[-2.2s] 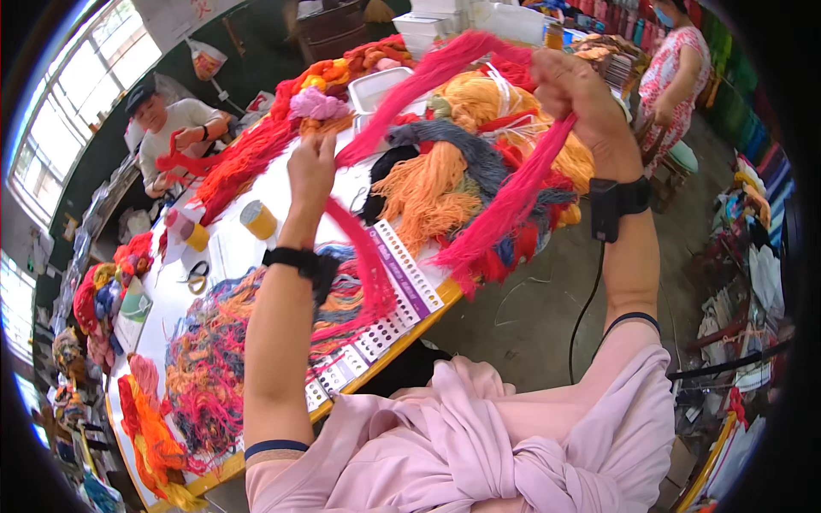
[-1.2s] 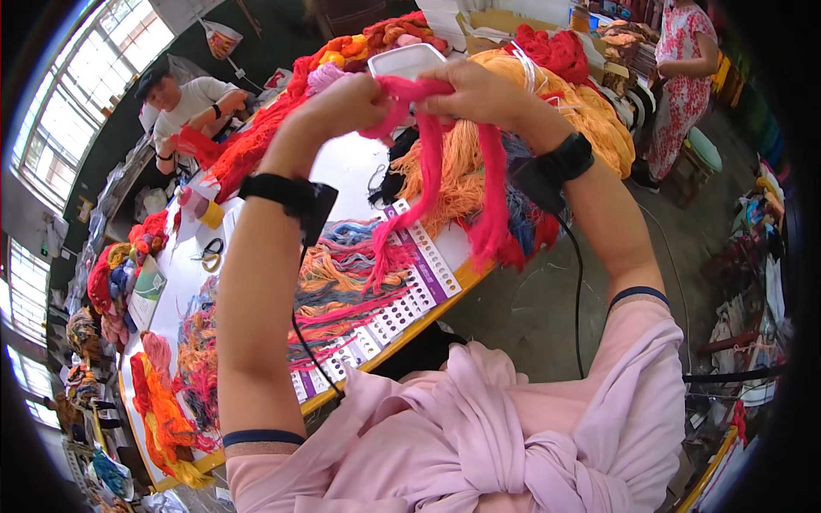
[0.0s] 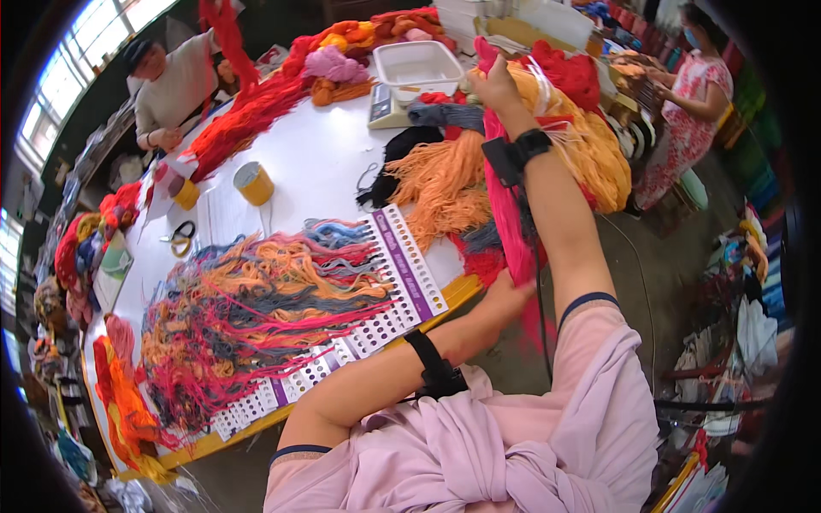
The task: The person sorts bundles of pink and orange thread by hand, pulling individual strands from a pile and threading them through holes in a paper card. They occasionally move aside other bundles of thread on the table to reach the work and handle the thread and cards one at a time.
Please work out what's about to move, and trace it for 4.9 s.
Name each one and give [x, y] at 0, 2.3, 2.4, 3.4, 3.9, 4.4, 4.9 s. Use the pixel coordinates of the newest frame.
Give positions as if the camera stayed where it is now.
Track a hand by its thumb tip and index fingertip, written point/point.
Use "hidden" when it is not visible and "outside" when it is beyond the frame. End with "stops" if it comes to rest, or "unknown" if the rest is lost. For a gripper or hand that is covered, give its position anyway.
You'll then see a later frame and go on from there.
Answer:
bright orange thread bundle: [128, 404] [82, 467] [86, 471] [221, 439] [226, 453] [263, 485] [210, 505]
right hand: [449, 77]/[464, 62] [237, 209]/[230, 195] [204, 251]/[197, 239] [194, 445]/[209, 446] [227, 470]/[235, 463] [269, 495]/[278, 484] [287, 461]/[270, 456]

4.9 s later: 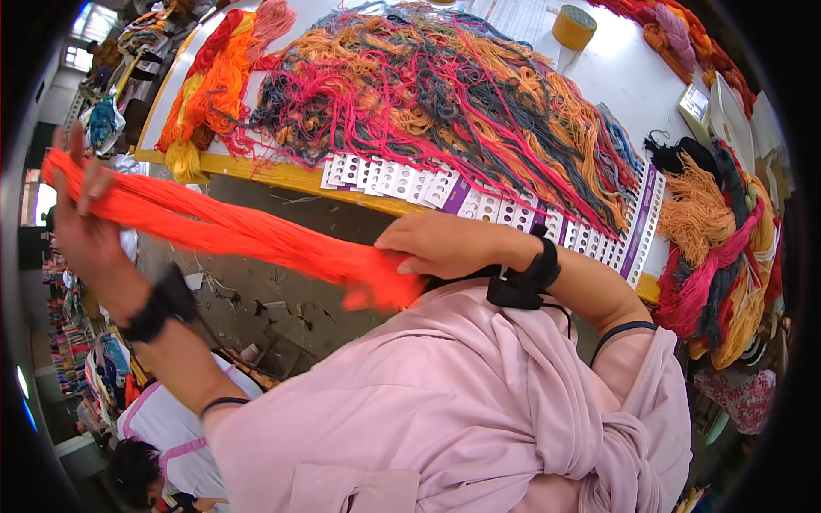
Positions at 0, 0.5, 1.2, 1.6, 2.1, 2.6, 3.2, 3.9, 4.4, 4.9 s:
bright orange thread bundle: [237, 231] [257, 146] [275, 92] [281, 85] [284, 73] [285, 81] [284, 91] [276, 109] [276, 116] [222, 132]
orange thread strand: hidden hidden hidden hidden hidden hidden hidden hidden [320, 132] [488, 52]
right hand: [404, 265]/[387, 242] [425, 137]/[422, 128] [327, 178]/[339, 179] [330, 178]/[340, 179] [316, 177]/[323, 175] [315, 162]/[318, 166] [334, 150]/[332, 159] [328, 154]/[327, 159] [339, 146]/[335, 154] [671, 58]/[672, 54]

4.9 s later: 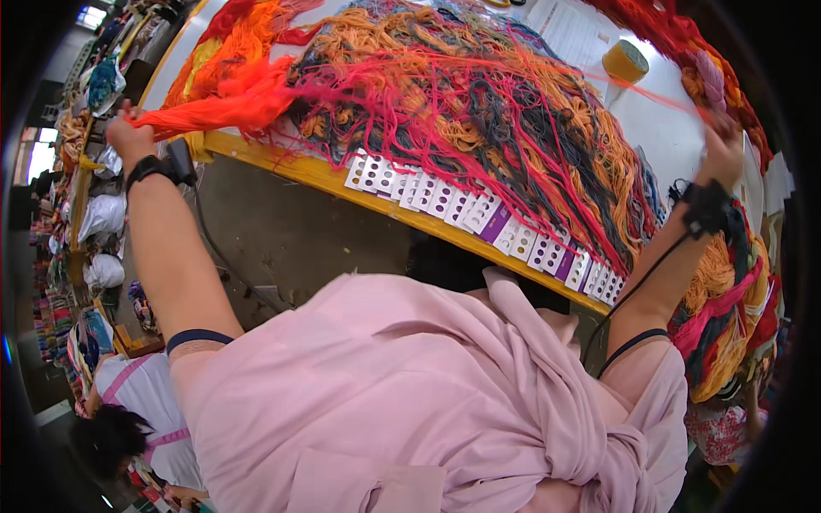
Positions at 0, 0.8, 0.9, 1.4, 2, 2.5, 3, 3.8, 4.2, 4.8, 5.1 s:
bright orange thread bundle: [231, 105] [280, 127] [283, 121] [281, 118] [274, 117] [274, 96] [304, 106] [304, 112] [300, 111] [298, 111] [265, 115]
orange thread strand: [539, 67] [534, 163] [535, 162] [528, 159] [482, 161] hidden hidden hidden hidden hidden hidden
orange thread strand: hidden hidden hidden hidden hidden hidden hidden hidden hidden [379, 158] [430, 77]
left hand: [123, 103]/[127, 101] [355, 157]/[350, 158] [356, 163]/[353, 162] [347, 163]/[345, 163] [283, 117]/[280, 120] [320, 97]/[342, 106] [349, 131]/[372, 127] [375, 154]/[378, 129] [363, 155]/[368, 132] [354, 157]/[370, 142] [191, 110]/[197, 98]
right hand: [720, 126]/[721, 121] [369, 156]/[371, 152] [369, 154]/[368, 152] [370, 159]/[380, 157] [370, 164]/[378, 168] [391, 157]/[393, 158] [376, 149]/[375, 154] [380, 146]/[383, 151] [389, 147]/[392, 150] [397, 151]/[393, 159] [539, 88]/[521, 80]

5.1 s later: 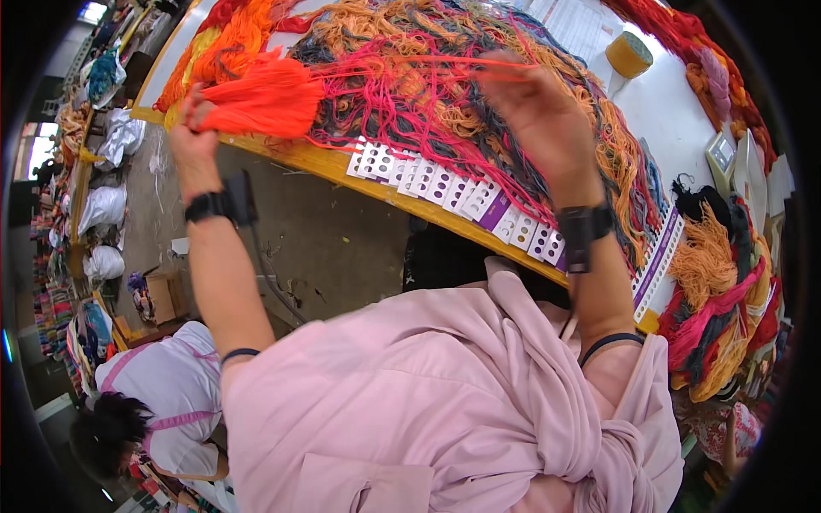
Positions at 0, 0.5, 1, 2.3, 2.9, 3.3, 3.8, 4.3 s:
bright orange thread bundle: [263, 103] [261, 102] [284, 120] [239, 94] [292, 110] [290, 103] [295, 105] [287, 102]
orange thread strand: [430, 62] [606, 148] [537, 150] [332, 116] hidden hidden hidden hidden
left hand: [188, 98]/[195, 86] [313, 99]/[317, 107] [365, 143]/[365, 146] [205, 21]/[218, 18] [336, 114]/[362, 113] [330, 118]/[358, 114] [319, 127]/[338, 138] [319, 131]/[323, 145]
right hand: [540, 74]/[522, 65] [529, 110]/[526, 114] [380, 149]/[381, 148] [397, 121]/[389, 135] [411, 125]/[400, 116] [540, 280]/[535, 288] [518, 364]/[519, 369] [495, 367]/[494, 372]

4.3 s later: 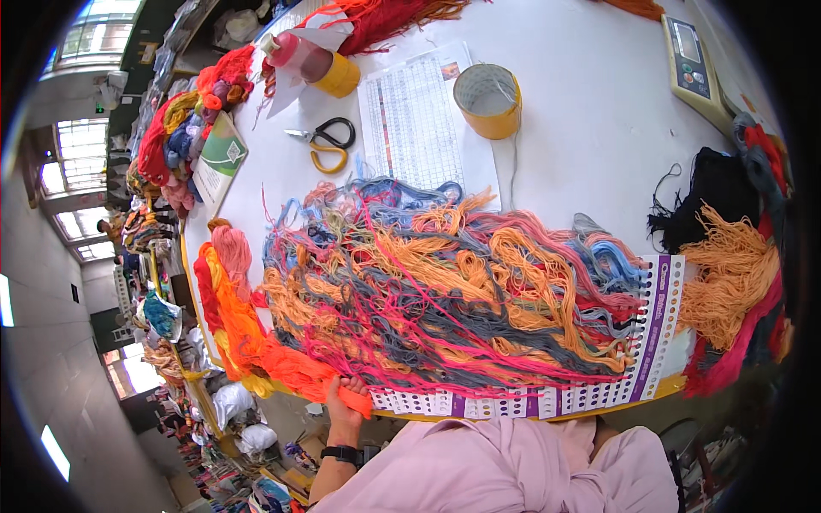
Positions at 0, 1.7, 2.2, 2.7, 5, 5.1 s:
bright orange thread bundle: [301, 374] [300, 370] [303, 372] [306, 375] [308, 388] [310, 389]
left hand: [333, 374]/[343, 382] [326, 359]/[338, 361] [344, 361]/[361, 363] [336, 365]/[353, 364] [368, 387]/[361, 357] [368, 387]/[361, 357]

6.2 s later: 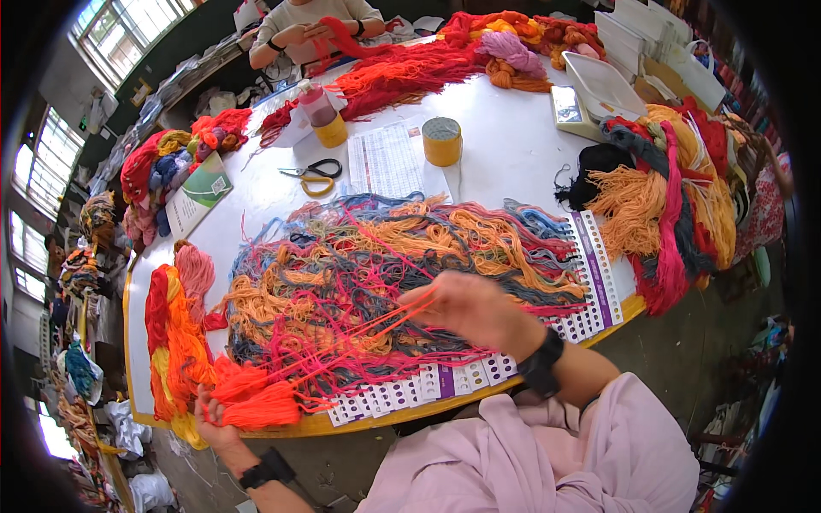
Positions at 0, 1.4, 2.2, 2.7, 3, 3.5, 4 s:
orange thread strand: [366, 331] [457, 287] [458, 309] [442, 310] [437, 310] [438, 310] [437, 317]
left hand: [193, 401]/[194, 387] [335, 394]/[349, 395] [294, 408]/[309, 405] [326, 402]/[337, 401] [345, 402]/[342, 401] [345, 401]/[344, 404] [326, 400]/[327, 402]
right hand: [443, 283]/[432, 295] [378, 387]/[382, 383] [379, 387]/[382, 385] [354, 394]/[355, 390] [351, 389]/[350, 385] [350, 392]/[351, 387] [355, 398]/[361, 387]

